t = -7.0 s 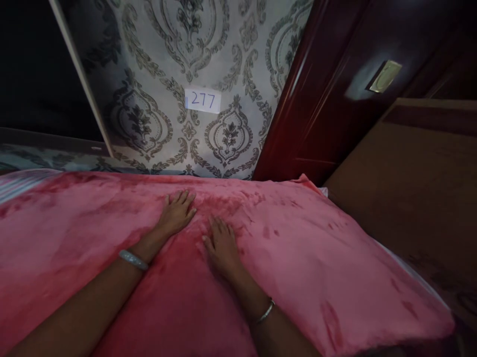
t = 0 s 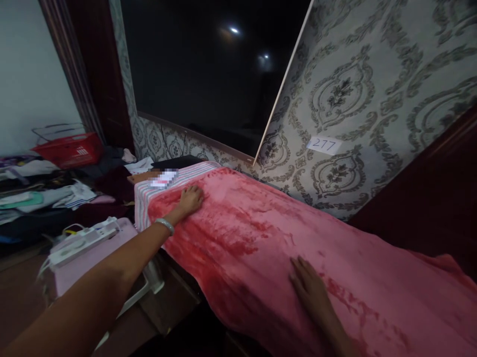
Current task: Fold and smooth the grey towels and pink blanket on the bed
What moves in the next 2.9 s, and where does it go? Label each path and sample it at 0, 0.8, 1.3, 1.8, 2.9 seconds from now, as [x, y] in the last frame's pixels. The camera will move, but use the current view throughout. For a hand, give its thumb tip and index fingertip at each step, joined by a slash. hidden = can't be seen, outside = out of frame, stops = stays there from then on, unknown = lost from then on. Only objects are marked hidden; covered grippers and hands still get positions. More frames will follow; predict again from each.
pink plush blanket: [298, 258] [298, 247] [298, 251] [298, 257] [303, 263]
left hand: [201, 198]/[202, 196] [191, 184]/[189, 180] [195, 186]/[196, 187] [192, 176]/[192, 176] [185, 173]/[187, 174]
right hand: [289, 271]/[285, 259] [280, 252]/[276, 253] [275, 248]/[273, 247] [281, 244]/[275, 248] [280, 252]/[277, 256]

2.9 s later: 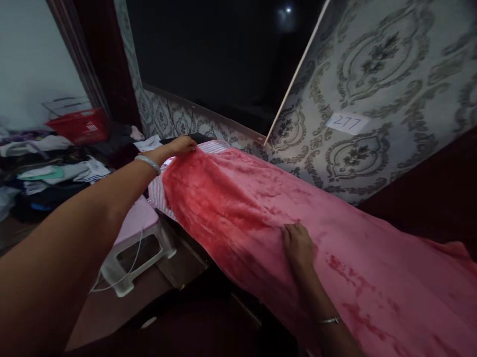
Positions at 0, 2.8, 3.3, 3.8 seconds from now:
pink plush blanket: [306, 238] [280, 186] [289, 193] [301, 205]
right hand: [285, 227]/[281, 231] outside unknown

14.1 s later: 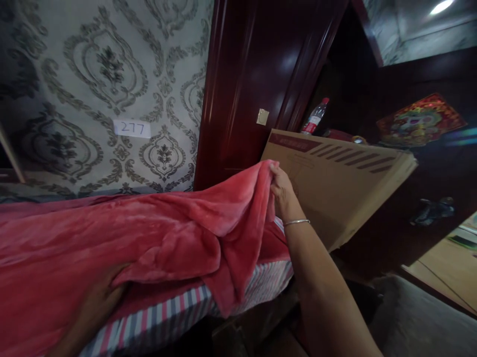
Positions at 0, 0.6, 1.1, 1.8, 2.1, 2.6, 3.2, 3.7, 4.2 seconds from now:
pink plush blanket: [130, 238] [100, 259] [81, 264] [103, 262] [95, 263] [96, 259] [104, 260] stops
left hand: [127, 276]/[131, 267] [162, 284]/[158, 255] [158, 274]/[164, 287] [163, 248]/[158, 257] [134, 249]/[135, 247] [118, 265]/[103, 252] [206, 315]/[210, 318] [215, 267]/[215, 268] [214, 251]/[213, 252]
right hand: [261, 168]/[263, 165] [200, 199]/[211, 184] [196, 273]/[190, 261] [254, 241]/[246, 234] [239, 288]/[228, 279] [227, 312]/[216, 301] [232, 284]/[226, 281] [228, 258]/[224, 250] [212, 264]/[217, 240]

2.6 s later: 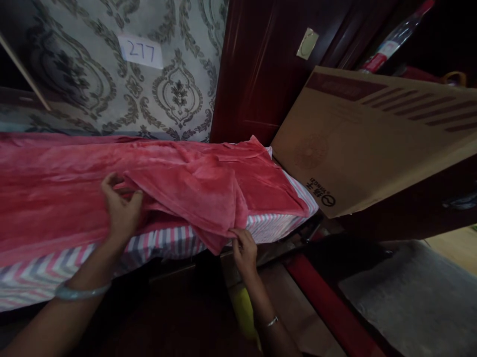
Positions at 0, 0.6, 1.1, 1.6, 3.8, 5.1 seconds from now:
pink plush blanket: [123, 183] [130, 186] [132, 185] [130, 183] [133, 184] [128, 185]
left hand: [143, 192]/[128, 180] [217, 240]/[221, 242] [229, 205]/[228, 206] [228, 192]/[227, 194] [175, 193]/[177, 197] [167, 217]/[169, 222]
right hand: [235, 240]/[226, 232] [242, 222]/[237, 219] [242, 199]/[238, 193] [227, 202]/[232, 183] [333, 148]/[344, 146] [342, 141]/[349, 139]

